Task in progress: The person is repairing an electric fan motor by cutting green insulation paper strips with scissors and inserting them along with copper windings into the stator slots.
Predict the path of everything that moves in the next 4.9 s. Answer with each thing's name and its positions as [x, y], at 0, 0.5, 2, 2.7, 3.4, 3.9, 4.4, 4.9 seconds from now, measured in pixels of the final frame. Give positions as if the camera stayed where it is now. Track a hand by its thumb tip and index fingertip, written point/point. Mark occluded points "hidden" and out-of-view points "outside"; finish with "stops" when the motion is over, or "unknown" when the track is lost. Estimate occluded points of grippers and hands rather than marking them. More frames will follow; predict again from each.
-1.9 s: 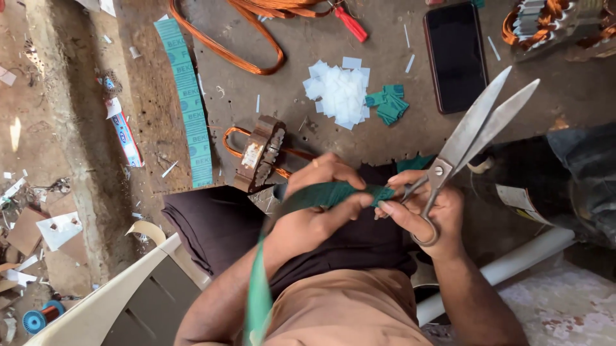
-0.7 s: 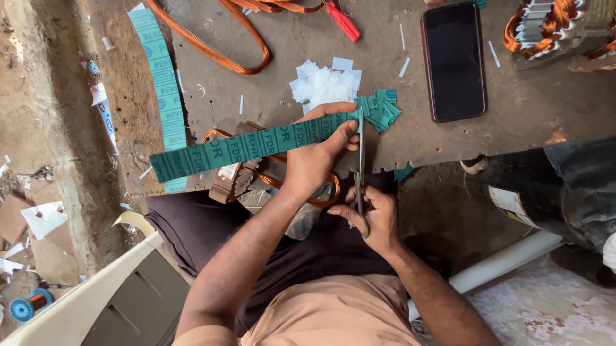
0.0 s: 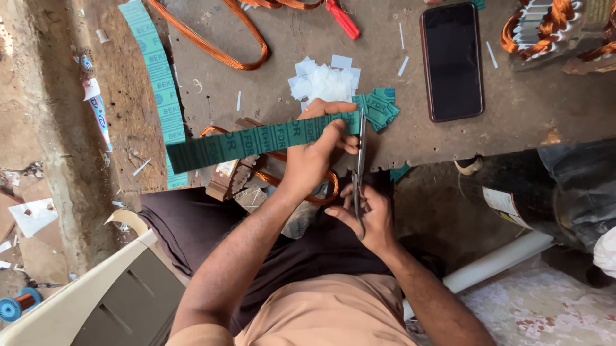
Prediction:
green insulation paper strip: [264, 140] [270, 139] [306, 130] [318, 128] [329, 123] [337, 123] [343, 122] [350, 122]

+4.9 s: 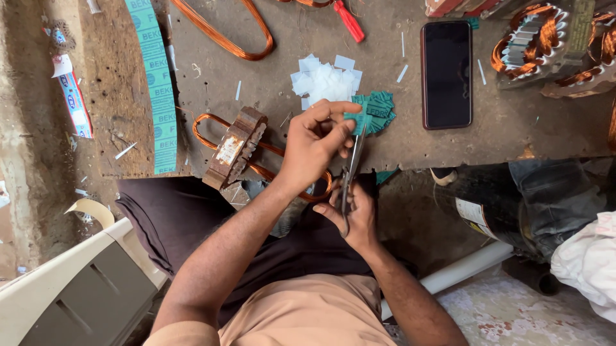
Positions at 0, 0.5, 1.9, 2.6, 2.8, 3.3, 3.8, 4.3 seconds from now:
large metal scissors: [348, 177] [353, 180] [374, 192] [367, 220] [323, 226] [318, 222] stops
green insulation paper strip: [159, 80] [159, 80] [165, 82] [147, 74] [210, 62] [227, 61] [231, 65] [233, 62]
left hand: [349, 123]/[358, 112] [354, 127]/[359, 105] [184, 155]/[150, 138] [203, 166]/[167, 126] [255, 184]/[215, 135] [268, 188]/[238, 121] [269, 192]/[241, 127] [271, 193]/[243, 125]
right hand: [317, 206]/[331, 193] [322, 209]/[333, 202] [340, 207]/[349, 202] [334, 239]/[343, 234] [300, 265]/[312, 244] [292, 265]/[308, 246] [294, 264]/[309, 246] [297, 259]/[316, 251]

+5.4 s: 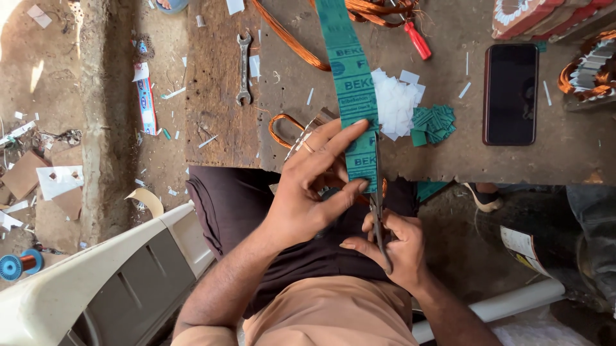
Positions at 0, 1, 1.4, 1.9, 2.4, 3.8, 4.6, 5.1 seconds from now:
large metal scissors: [376, 206] [390, 204] [391, 207] [395, 201] [398, 198] [404, 202] [489, 217] [485, 187]
green insulation paper strip: [350, 72] [379, 97] [376, 100] [381, 113] [385, 163] [383, 223] [355, 177] [269, 177]
left hand: [361, 191]/[361, 128] [367, 189]/[373, 126] [369, 197]/[377, 135] [372, 208]/[384, 143] [378, 207]/[388, 135] [384, 208]/[399, 143] [326, 154]/[265, 93] [408, 205]/[408, 198]
right hand: [347, 242]/[366, 232] [353, 241]/[371, 228] [357, 238]/[364, 219] [358, 233]/[365, 214] [353, 242]/[368, 219] [363, 238]/[371, 211] [430, 252]/[431, 212] [416, 212]/[432, 187]

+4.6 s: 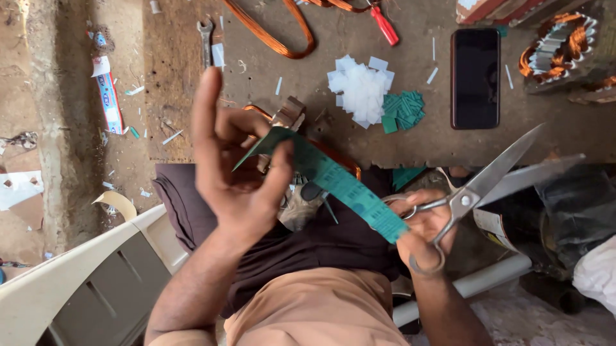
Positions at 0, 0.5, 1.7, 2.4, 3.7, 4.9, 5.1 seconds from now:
large metal scissors: [464, 201] [459, 171] [382, 180] [373, 169] stops
green insulation paper strip: [322, 171] [240, 175] [287, 122] [289, 118] [312, 117] [330, 116] [347, 116]
left hand: [293, 149]/[218, 88] [382, 195]/[382, 188] [373, 111]/[375, 98] [379, 114]/[379, 100] stops
right hand: [408, 240]/[409, 199] [394, 200]/[408, 174] [357, 206]/[361, 195] [347, 194]/[359, 187] [344, 195]/[358, 192] [343, 193]/[356, 186] [343, 192]/[356, 181]

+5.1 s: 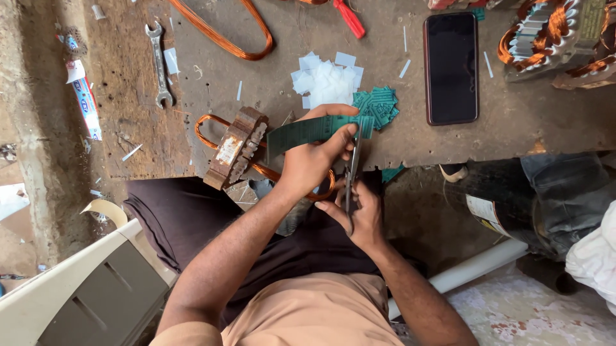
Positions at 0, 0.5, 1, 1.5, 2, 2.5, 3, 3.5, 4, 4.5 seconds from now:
green insulation paper strip: [316, 130] [321, 131] [330, 129] [328, 129] [333, 125] [335, 125] [338, 123] [344, 123] [350, 122] [359, 126]

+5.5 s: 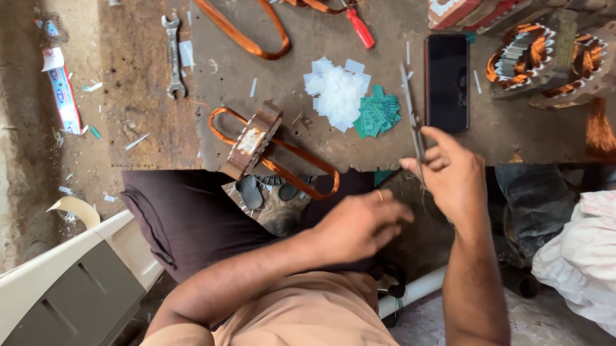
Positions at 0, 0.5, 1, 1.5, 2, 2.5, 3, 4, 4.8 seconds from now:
large metal scissors: [418, 137] [412, 107] stops
small green paper piece: hidden hidden hidden [350, 137] [340, 196] [319, 208] [271, 156] hidden hidden
copper wire coil loop: [275, 155] [275, 155] [275, 155] [275, 155] [275, 155] [275, 155] [275, 155] [275, 155] [317, 164]
left hand: [390, 219]/[403, 212] outside unknown
right hand: [404, 167]/[421, 131] [385, 131]/[390, 125] [386, 140]/[388, 129] [348, 165]/[354, 142] [354, 195]/[355, 183] [318, 212]/[322, 196] [274, 161]/[278, 151] [282, 171]/[275, 154] [378, 192]/[372, 190]

